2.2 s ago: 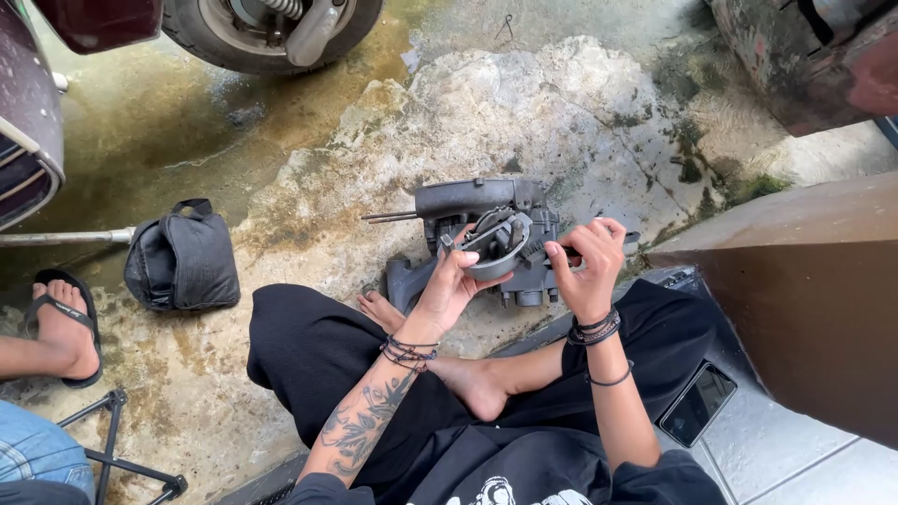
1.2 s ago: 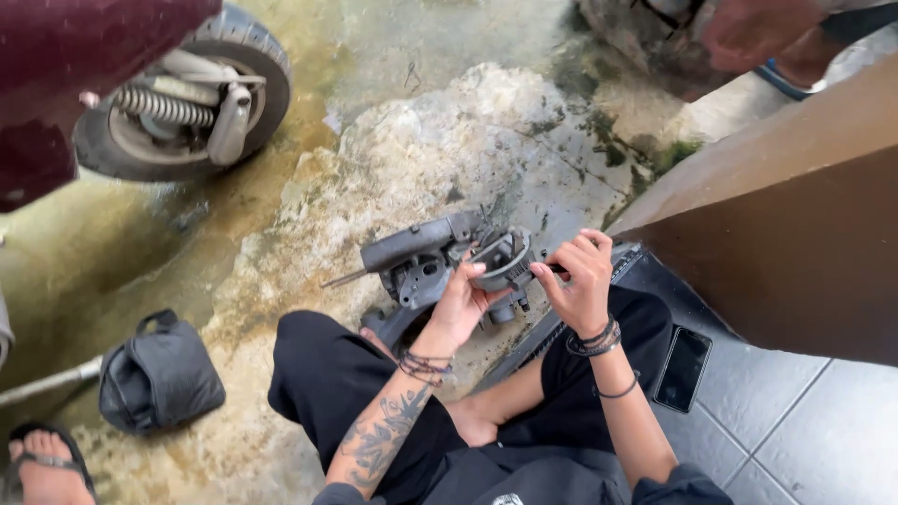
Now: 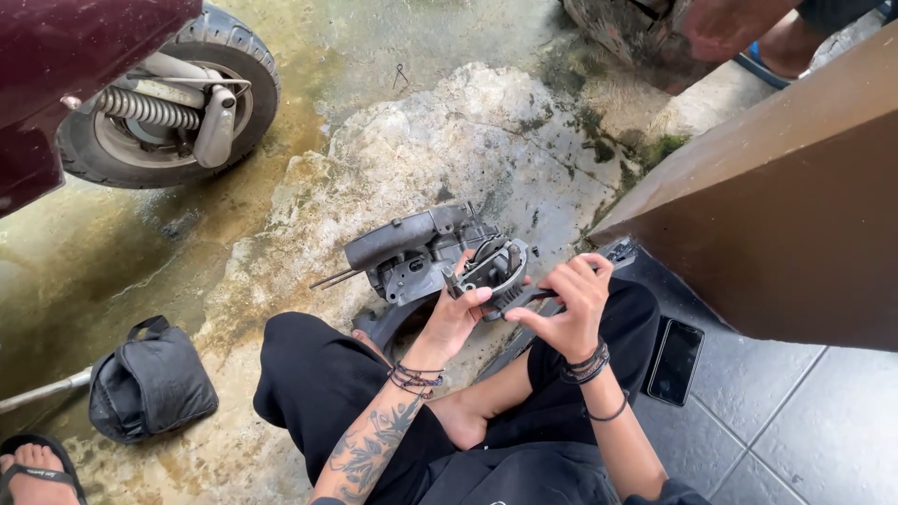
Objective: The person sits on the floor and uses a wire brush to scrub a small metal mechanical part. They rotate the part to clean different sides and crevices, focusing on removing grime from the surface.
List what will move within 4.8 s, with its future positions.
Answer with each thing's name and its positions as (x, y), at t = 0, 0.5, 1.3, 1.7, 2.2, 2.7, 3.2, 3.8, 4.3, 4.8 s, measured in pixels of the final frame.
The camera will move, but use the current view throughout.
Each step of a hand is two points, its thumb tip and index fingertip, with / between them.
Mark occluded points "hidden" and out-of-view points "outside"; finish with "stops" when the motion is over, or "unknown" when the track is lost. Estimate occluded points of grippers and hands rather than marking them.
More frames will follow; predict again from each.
small grey metal gear selector housing: (491, 269) (469, 267) (457, 279) (450, 273) (439, 270) (449, 273) (483, 285) (477, 287) (432, 290) (407, 303)
black wire brush: (547, 290) (541, 272) (501, 305) (492, 323) (492, 312) (498, 338) (512, 321) (505, 323) (522, 318) (530, 337)
left hand: (496, 289)/(495, 252) (469, 286)/(463, 250) (462, 299)/(459, 235) (449, 286)/(449, 231) (447, 295)/(432, 224) (466, 299)/(438, 233) (440, 322)/(475, 245) (456, 314)/(467, 251) (418, 302)/(417, 249) (389, 316)/(393, 257)
right hand: (498, 321)/(543, 298) (520, 275)/(538, 262) (509, 308)/(516, 273) (495, 323)/(503, 287) (502, 311)/(502, 276) (501, 313)/(495, 287) (512, 294)/(505, 305) (500, 298)/(496, 309) (517, 301)/(487, 274) (528, 335)/(490, 302)

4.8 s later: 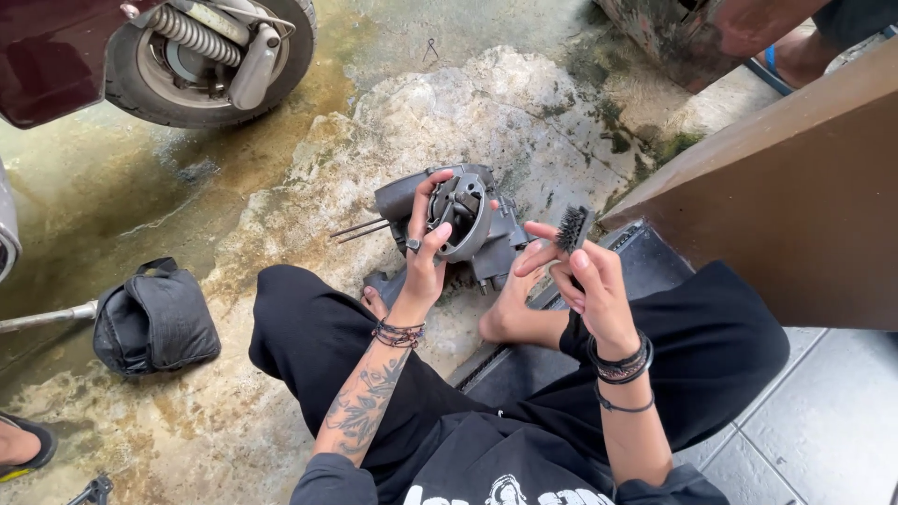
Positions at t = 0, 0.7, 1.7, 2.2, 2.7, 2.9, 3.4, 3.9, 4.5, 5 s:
small grey metal gear selector housing: (459, 216) (454, 214) (463, 205) (467, 189) (482, 166) (477, 179) (478, 183) (478, 179) (487, 184) (485, 185)
black wire brush: (574, 255) (558, 238) (637, 252) (590, 206) (554, 158) (548, 162) (538, 176) (532, 182) (552, 174) (554, 168)
left hand: (444, 222)/(448, 172) (439, 228)/(441, 175) (443, 214)/(455, 160) (449, 192)/(457, 143) (466, 148)/(478, 132) (462, 163)/(474, 142) (467, 169)/(474, 147) (474, 167)/(477, 145) (478, 174)/(483, 149) (478, 174)/(481, 150)
right hand: (575, 249)/(535, 224) (562, 212)/(516, 196) (657, 236)/(644, 185) (600, 187)/(590, 160) (526, 171)/(532, 169) (504, 189)/(527, 167) (510, 200)/(525, 184) (479, 235)/(502, 206) (514, 201)/(531, 186) (513, 192)/(531, 177)

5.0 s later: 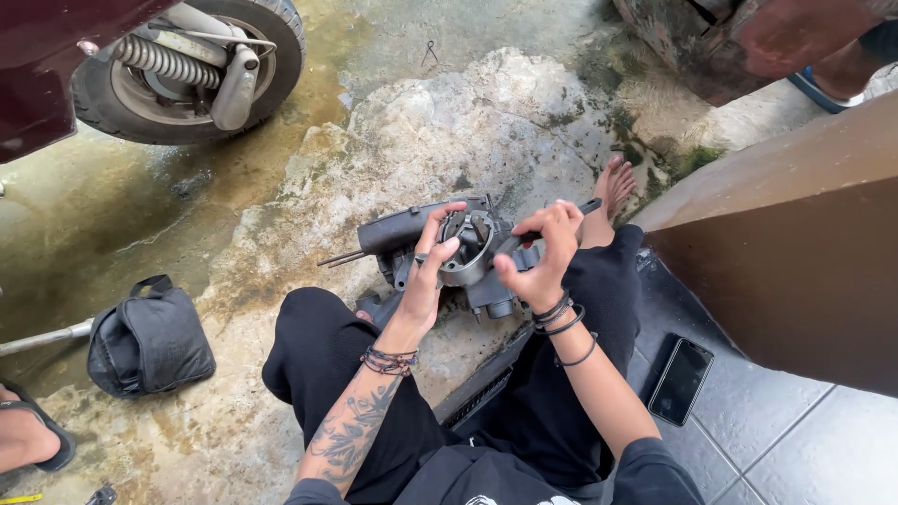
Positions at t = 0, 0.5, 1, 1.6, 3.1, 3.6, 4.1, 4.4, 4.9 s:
small grey metal gear selector housing: (464, 247) (465, 242) (457, 246) (458, 239) (449, 226) (439, 226) (450, 222) stops
black wire brush: (539, 233) (526, 257) (537, 231) (523, 259) (543, 230) (556, 230) (545, 237) (547, 237) (506, 251)
left hand: (455, 237)/(461, 206) (449, 235)/(456, 204) (428, 227)/(452, 204) (432, 228)/(446, 236) (413, 222)/(449, 208) (395, 228)/(446, 204) (414, 220)/(457, 200) (420, 218)/(448, 207) (417, 225)/(468, 201)
right hand: (492, 261)/(515, 237) (454, 308)/(490, 278) (489, 257)/(518, 236) (447, 302)/(479, 277) (478, 242)/(515, 228) (492, 242)/(526, 229) (467, 259)/(503, 244) (461, 254)/(496, 238) (465, 265)/(469, 253)

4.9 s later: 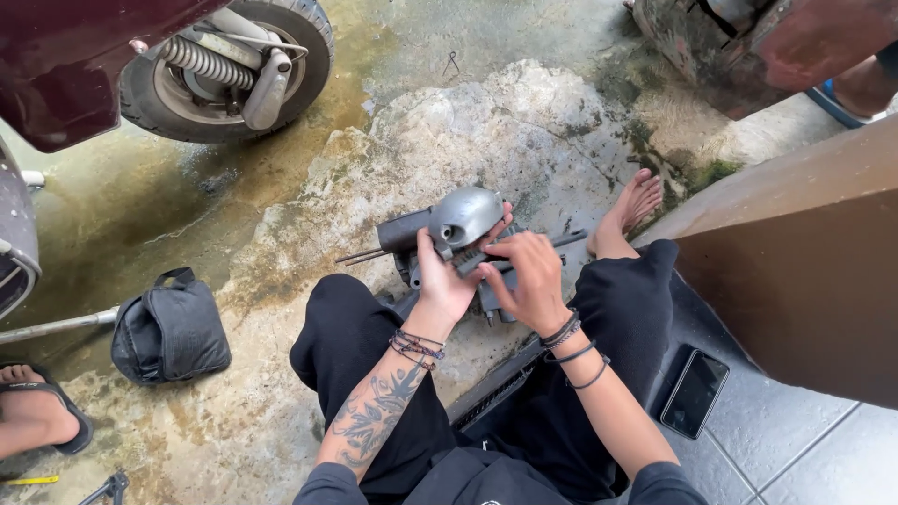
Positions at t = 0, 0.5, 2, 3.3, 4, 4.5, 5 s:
small grey metal gear selector housing: (464, 220) (462, 217) (457, 228) (480, 237) (470, 248) (470, 247) (450, 257)
black wire brush: (519, 250) (515, 261) (517, 272) (542, 250) (545, 243) (680, 382) (564, 304)
left hand: (433, 223)/(483, 202) (432, 223)/(480, 198) (424, 225)/(456, 220) (432, 231)/(493, 237) (466, 240)/(464, 211) (443, 237)/(451, 223) (434, 251)/(438, 226)
right hand: (479, 262)/(483, 251) (490, 245)/(497, 258) (464, 272)/(481, 272) (489, 258)/(497, 213) (504, 257)/(558, 211) (648, 353)/(646, 351) (550, 308)/(576, 274)

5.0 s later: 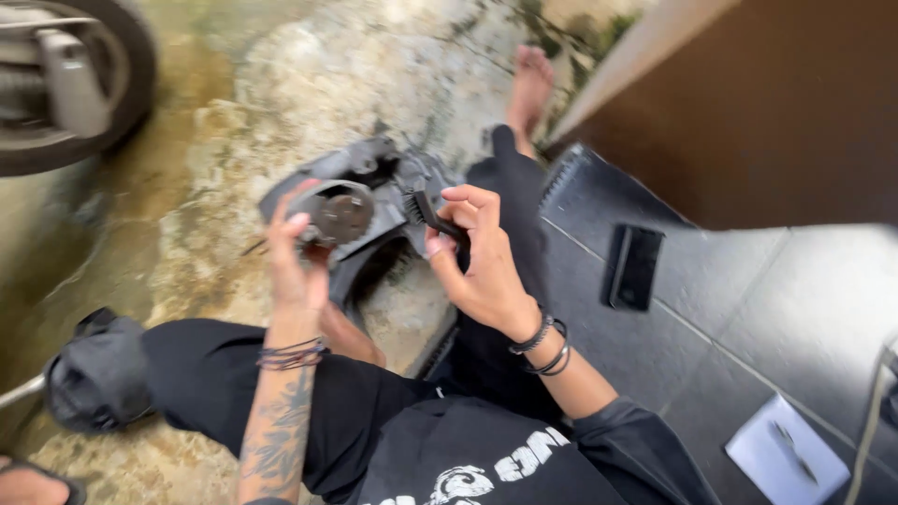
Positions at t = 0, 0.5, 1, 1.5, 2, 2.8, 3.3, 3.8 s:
small grey metal gear selector housing: (331, 215) (333, 216) (328, 215) (345, 207) (334, 203) (325, 210) (305, 237) (303, 240)
black wire brush: (446, 231) (368, 238) (371, 225) (385, 241) (374, 257) (419, 213) (400, 226) (408, 222)
left hand: (306, 214)/(307, 185) (319, 212)/(310, 178) (317, 213)/(310, 177) (335, 202)/(329, 170) (318, 197)/(317, 167) (302, 217)/(303, 169) (315, 261)/(298, 196) (318, 271)/(299, 207)
right hand: (435, 240)/(447, 195) (366, 240)/(345, 206) (371, 222)/(353, 184) (384, 238)/(367, 199) (370, 259)/(350, 224) (413, 217)/(414, 188) (406, 228)/(404, 232) (412, 222)/(419, 233)

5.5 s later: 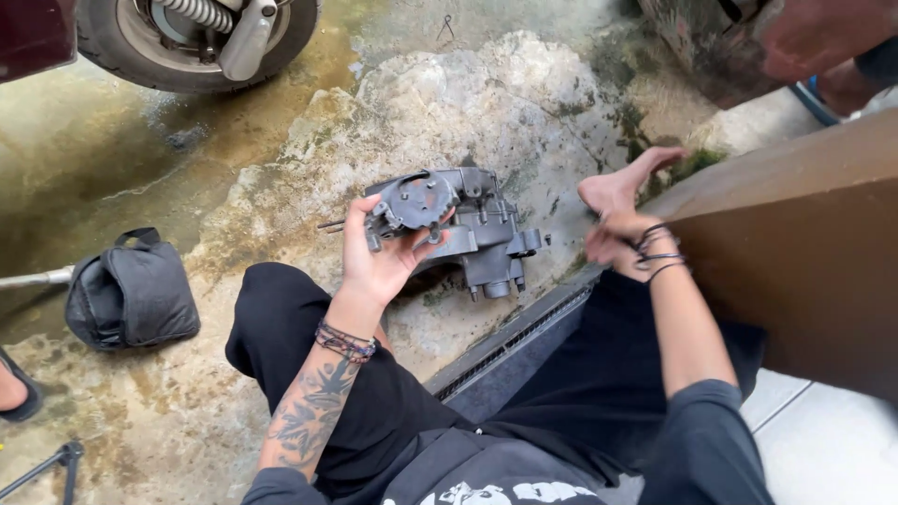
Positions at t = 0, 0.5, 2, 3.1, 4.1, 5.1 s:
small grey metal gear selector housing: (414, 205) (398, 196) (396, 183) (457, 204) (471, 163) (480, 193)
black wire brush: (606, 236) (601, 225) (566, 173) (587, 184) (545, 158) (575, 241)
left hand: (378, 193)/(409, 193) (367, 190)/(396, 191) (364, 177)/(393, 174) (427, 191)/(439, 167) (440, 147)/(467, 161) (495, 222)/(474, 155)
right hand: (600, 219)/(594, 226) (592, 226)/(583, 226) (537, 173)/(546, 163) (543, 182)/(560, 180) (495, 219)/(539, 133) (525, 258)/(533, 235)

